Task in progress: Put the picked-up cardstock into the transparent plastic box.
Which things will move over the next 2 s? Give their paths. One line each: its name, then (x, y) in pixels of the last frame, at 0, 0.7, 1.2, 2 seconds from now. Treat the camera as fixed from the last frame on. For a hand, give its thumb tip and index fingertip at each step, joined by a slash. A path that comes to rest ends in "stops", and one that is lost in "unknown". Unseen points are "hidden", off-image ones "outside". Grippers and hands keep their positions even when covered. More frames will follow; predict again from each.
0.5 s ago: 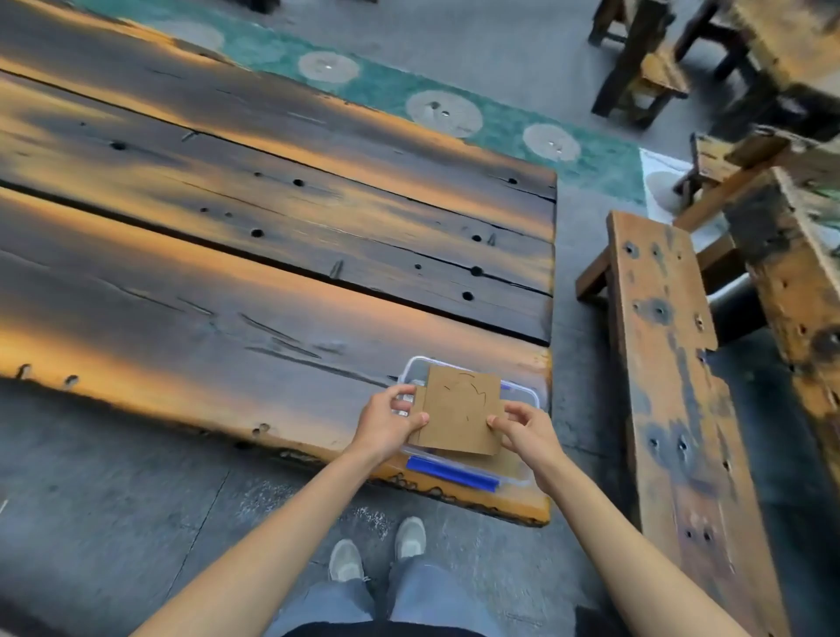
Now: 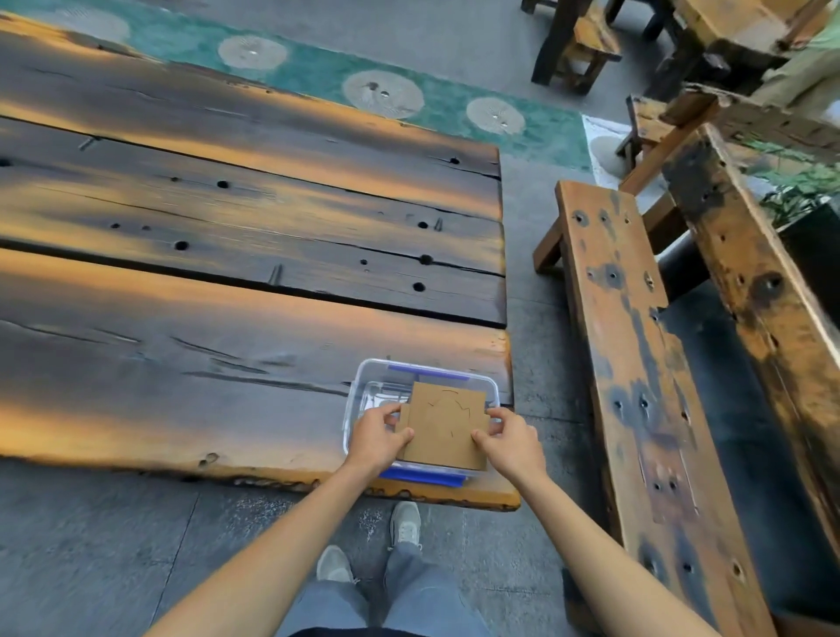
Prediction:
left hand: (411, 432)/(409, 409) (432, 435)/(437, 392) (425, 446)/(440, 398) (426, 433)/(433, 405)
right hand: (473, 431)/(484, 412) (454, 439)/(460, 391) (465, 438)/(450, 391) (465, 446)/(450, 395)

